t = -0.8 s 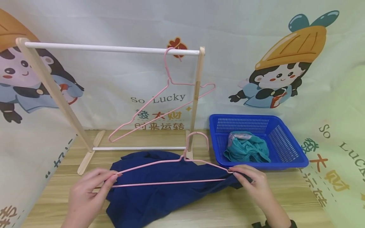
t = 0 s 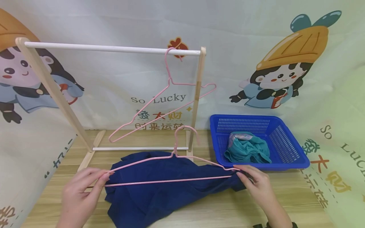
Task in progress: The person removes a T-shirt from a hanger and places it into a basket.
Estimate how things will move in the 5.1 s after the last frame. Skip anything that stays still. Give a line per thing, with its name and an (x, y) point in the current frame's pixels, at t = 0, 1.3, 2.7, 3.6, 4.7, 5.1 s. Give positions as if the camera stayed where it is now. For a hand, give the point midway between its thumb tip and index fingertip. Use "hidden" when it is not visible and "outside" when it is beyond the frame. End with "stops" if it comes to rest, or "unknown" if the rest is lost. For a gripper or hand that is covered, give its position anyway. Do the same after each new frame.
pink wire hanger: (170, 168) (170, 161) (76, 118) (92, 94) (134, 98) (134, 99)
left hand: (112, 169) (112, 169) (34, 163) (45, 136) (84, 121) (82, 127)
right hand: (227, 166) (231, 159) (221, 165) (221, 166) (217, 169) (206, 178)

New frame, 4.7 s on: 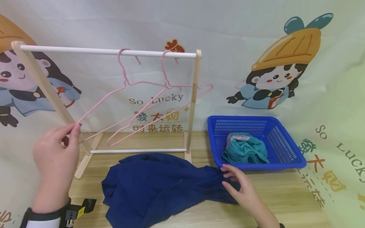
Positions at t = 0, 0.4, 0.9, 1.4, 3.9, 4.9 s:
navy blue T-shirt: (163, 188) (163, 188) (163, 188) (164, 188) (276, 102) (239, 145)
left hand: (81, 124) (78, 130) (130, 164) (143, 178) stops
right hand: (215, 170) (204, 179) (196, 183) (198, 184) (303, 67) (235, 147)

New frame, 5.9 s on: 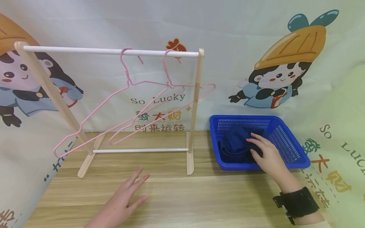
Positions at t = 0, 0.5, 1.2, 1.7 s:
left hand: (147, 179) (151, 171) (164, 168) unknown
right hand: (239, 143) (232, 141) (206, 165) unknown

